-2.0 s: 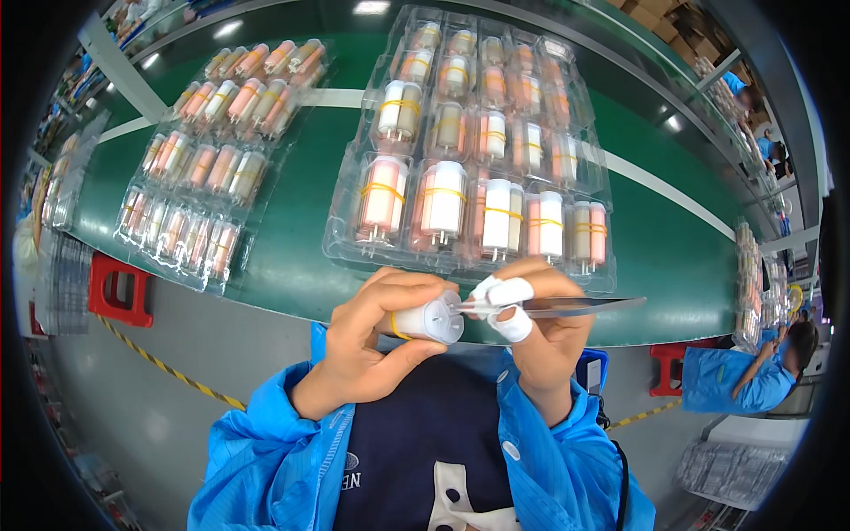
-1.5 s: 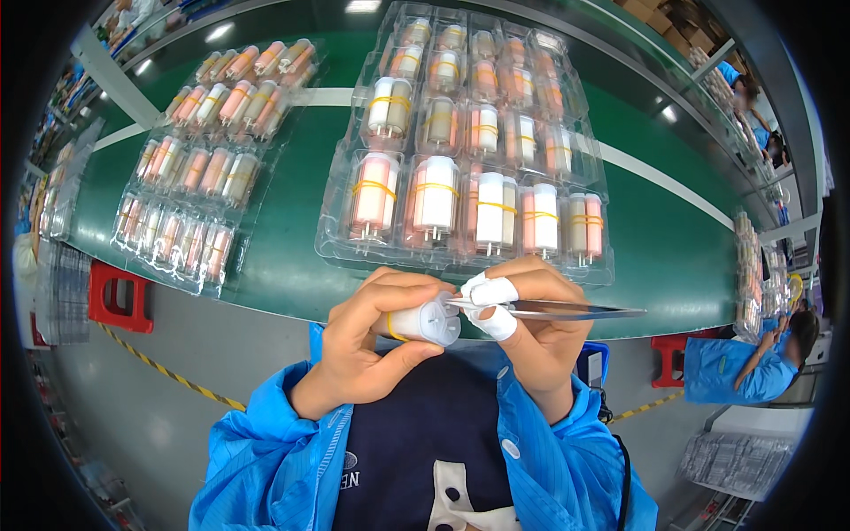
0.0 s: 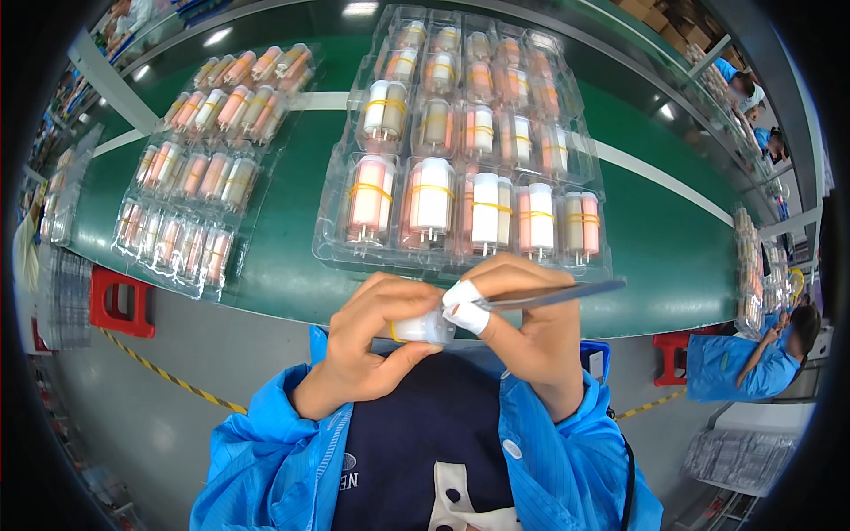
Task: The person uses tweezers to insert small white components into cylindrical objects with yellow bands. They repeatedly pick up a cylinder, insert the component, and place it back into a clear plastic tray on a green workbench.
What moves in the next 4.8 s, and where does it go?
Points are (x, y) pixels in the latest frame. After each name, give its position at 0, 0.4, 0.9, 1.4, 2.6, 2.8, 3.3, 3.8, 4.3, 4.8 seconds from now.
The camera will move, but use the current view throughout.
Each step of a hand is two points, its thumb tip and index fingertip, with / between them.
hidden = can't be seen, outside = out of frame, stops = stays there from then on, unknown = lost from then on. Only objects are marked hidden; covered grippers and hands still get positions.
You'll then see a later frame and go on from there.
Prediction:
metal tweezers: (538, 297) (536, 302) (553, 318) (534, 323) (537, 309) (539, 309) (538, 307) (537, 313) (533, 300) (544, 320)
left hand: (439, 347)/(432, 299) (448, 363)/(426, 304) (440, 350)/(435, 293) (439, 340)/(432, 292) (428, 354)/(423, 291) (428, 355)/(423, 293) (423, 355)/(420, 293) (426, 357)/(419, 293) (432, 353)/(428, 297) (426, 359)/(421, 293)
right hand: (470, 310)/(464, 290) (476, 319)/(483, 287) (496, 325)/(505, 297) (468, 329)/(473, 304) (473, 318)/(475, 292) (473, 320)/(475, 294) (470, 319)/(473, 295) (470, 320)/(471, 297) (461, 316)/(454, 298) (472, 328)/(475, 302)

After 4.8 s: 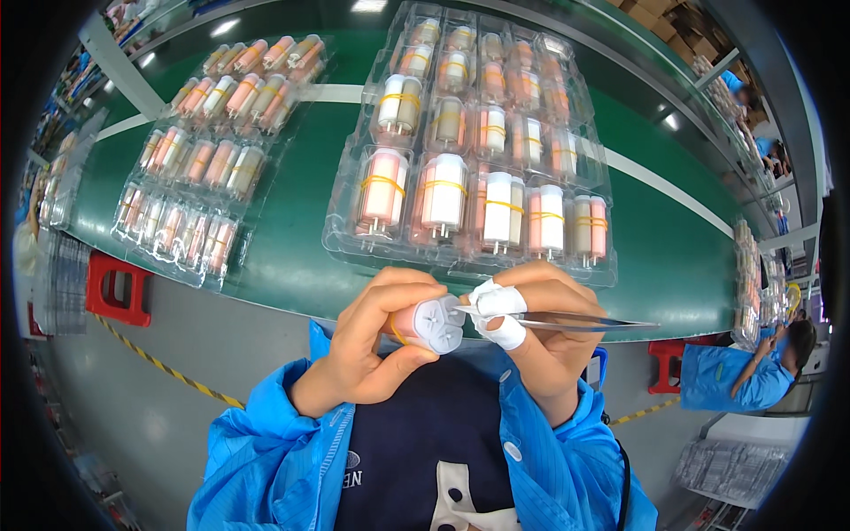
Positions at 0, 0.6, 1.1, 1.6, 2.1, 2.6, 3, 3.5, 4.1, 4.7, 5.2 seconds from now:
metal tweezers: (555, 320) (557, 306) (666, 294) (675, 280) (667, 280) (666, 281) (662, 282) (636, 281) (635, 280) (627, 276) (654, 278)
yellow-banded cylinder bundle: (425, 324) (426, 323) (420, 302) (435, 291) (440, 301) (449, 303) (449, 308) (431, 51) (416, 89) (453, 111) (453, 111)
yellow-banded cylinder bundle: (171, 151) (171, 151) (171, 151) (171, 151) (171, 151) (171, 151) (171, 151) (171, 151) (171, 151) (174, 152) (224, 208)
left hand: (434, 356)/(431, 290) (442, 351)/(440, 285) (377, 298)/(448, 255) (391, 275)/(459, 245) (446, 337)/(440, 262) (461, 339)/(446, 270) (464, 347)/(441, 267) (433, 107)/(426, 33) (419, 105)/(422, 60) (180, 143)/(169, 141) (244, 249)/(251, 169)
right hand: (483, 327)/(488, 299) (478, 318)/(470, 297) (661, 298)/(647, 267) (669, 272)/(660, 254) (656, 269)/(650, 252) (651, 270)/(651, 252) (646, 268)/(646, 251) (619, 265)/(616, 259) (616, 265)/(615, 260) (604, 261)/(604, 260) (635, 261)/(636, 254)

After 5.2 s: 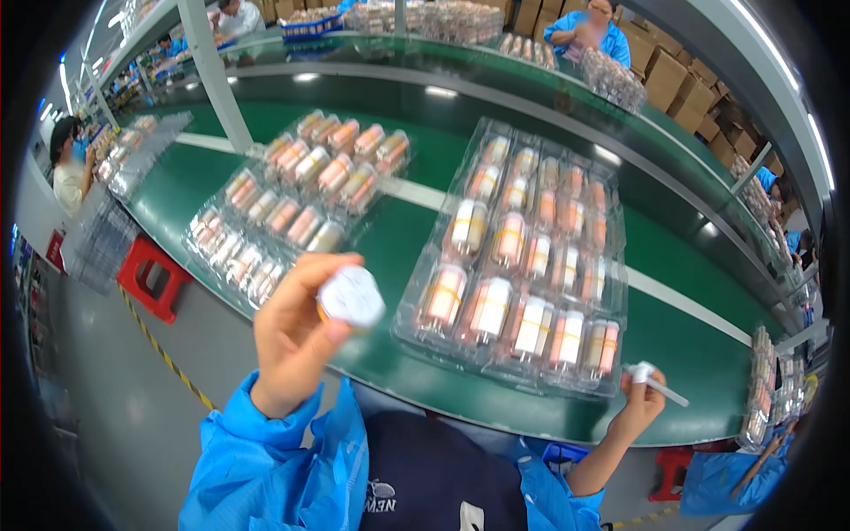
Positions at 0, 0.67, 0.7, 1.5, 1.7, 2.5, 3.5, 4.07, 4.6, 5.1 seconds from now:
metal tweezers: (657, 386) (552, 425) (552, 423) (545, 419) (544, 419) (556, 406) (552, 407) (553, 406) (541, 392) (550, 399)
yellow-banded cylinder bundle: (347, 297) (459, 405) (459, 405) (459, 406) (458, 404) (458, 403) (460, 403) (459, 398) (462, 409) (466, 397)
left hand: (343, 322)/(349, 259) (462, 429)/(485, 382) (463, 429)/(485, 382) (468, 430)/(485, 383) (468, 428)/(483, 380) (464, 423)/(480, 380) (466, 425)/(478, 379) (463, 416)/(481, 374) (464, 426)/(472, 386) (459, 416)/(457, 373)
right hand: (642, 371)/(645, 365) (499, 428)/(511, 404) (498, 426)/(510, 403) (496, 422)/(504, 403) (495, 420)/(502, 401) (504, 409)/(513, 389) (495, 404)/(496, 391) (501, 401)/(504, 384) (493, 400)/(492, 391) (499, 403)/(504, 382)

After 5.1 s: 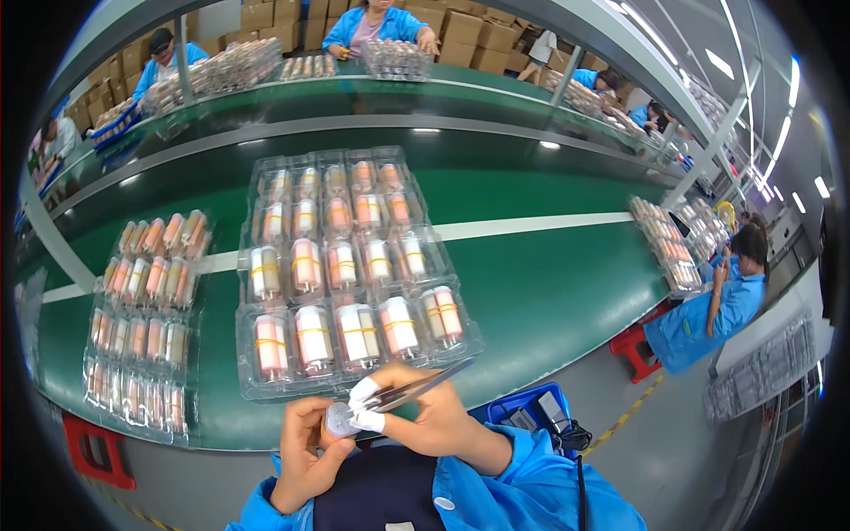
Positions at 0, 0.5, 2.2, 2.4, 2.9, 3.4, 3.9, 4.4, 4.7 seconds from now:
metal tweezers: (412, 389) (439, 395) (404, 400) (406, 402) (405, 398) stops
left hand: (352, 440)/(328, 403) (356, 444)/(349, 402) (363, 437)/(336, 398) (363, 437)/(338, 400) (361, 436)/(339, 400) (363, 438)/(337, 399) (358, 442)/(334, 402) stops
right hand: (365, 416)/(359, 395) (380, 422)/(377, 404) (364, 419)/(360, 401) (366, 420)/(360, 404) (360, 419)/(352, 408) (360, 420)/(351, 405) (365, 416)/(358, 395) (362, 414)/(355, 398) (359, 414)/(354, 400)

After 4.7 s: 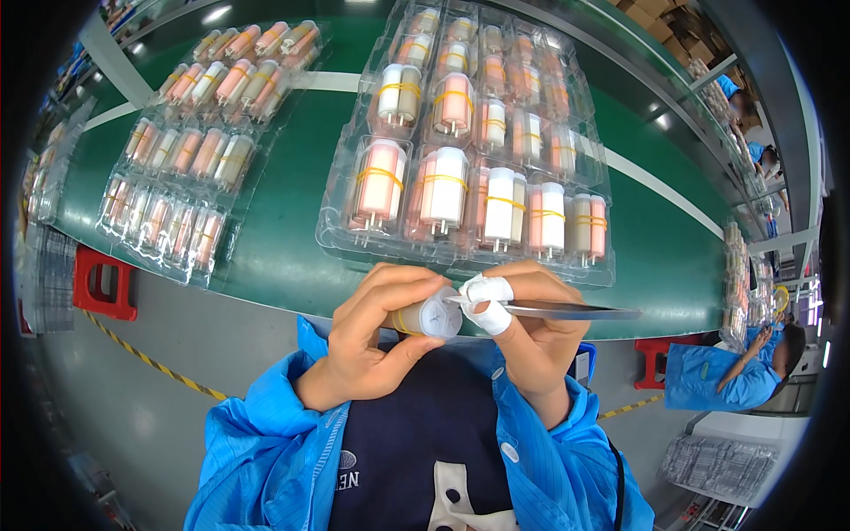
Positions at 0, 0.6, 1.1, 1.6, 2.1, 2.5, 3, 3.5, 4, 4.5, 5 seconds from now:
metal tweezers: (539, 308) (540, 302) (539, 312) (534, 312) (562, 297) (542, 311) (542, 342) (539, 335) (537, 334) (535, 336) (543, 335)
left hand: (439, 341)/(434, 283) (435, 342)/(426, 277) (430, 348)/(425, 281) (434, 341)/(426, 283) (438, 349)/(430, 291) (442, 355)/(429, 280) (444, 336)/(434, 277) (437, 336)/(447, 268) (429, 331)/(443, 268) (426, 332)/(452, 270) (418, 335)/(450, 280)
right hand: (475, 312)/(478, 292) (470, 308)/(471, 288) (470, 314)/(473, 289) (467, 313)/(466, 291) (495, 307)/(496, 284) (479, 324)/(487, 295) (469, 348)/(478, 319) (469, 336)/(479, 312) (466, 337)/(474, 313) (464, 338)/(470, 316) (470, 344)/(480, 318)

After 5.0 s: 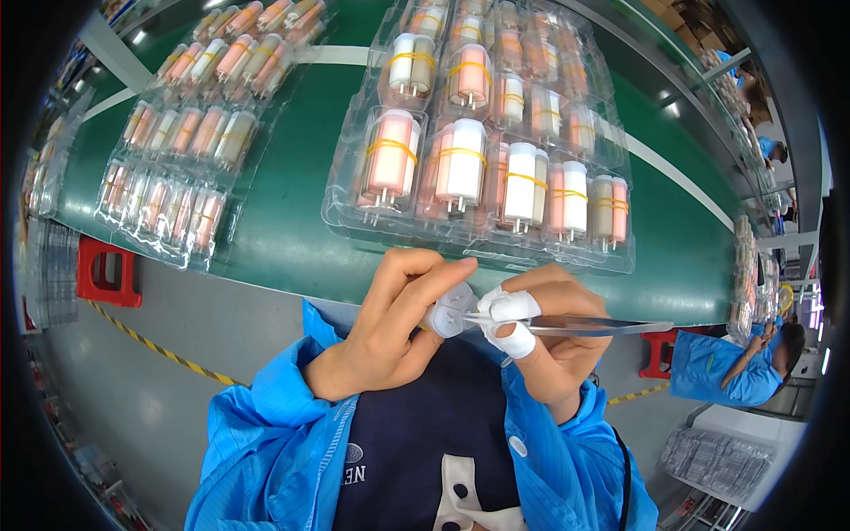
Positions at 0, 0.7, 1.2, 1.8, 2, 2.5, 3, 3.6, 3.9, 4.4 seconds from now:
metal tweezers: (567, 324) (558, 343) (544, 391) (551, 319) (556, 322) (551, 316) (557, 320) (554, 319) (551, 297) (554, 299)
left hand: (431, 320)/(467, 262) (430, 319)/(471, 259) (431, 319)/(473, 262) (450, 321)/(467, 274) (437, 320)/(471, 270) (437, 319)/(468, 261) (456, 331)/(456, 258) (449, 334)/(465, 273) stops
right hand: (489, 332)/(500, 304) (475, 350)/(488, 328) (464, 365)/(480, 353) (482, 328)/(489, 302) (484, 330)/(492, 300) (482, 323)/(489, 295) (487, 323)/(494, 297) (481, 317)/(483, 300) (478, 310)/(476, 290) (485, 306)/(488, 280)

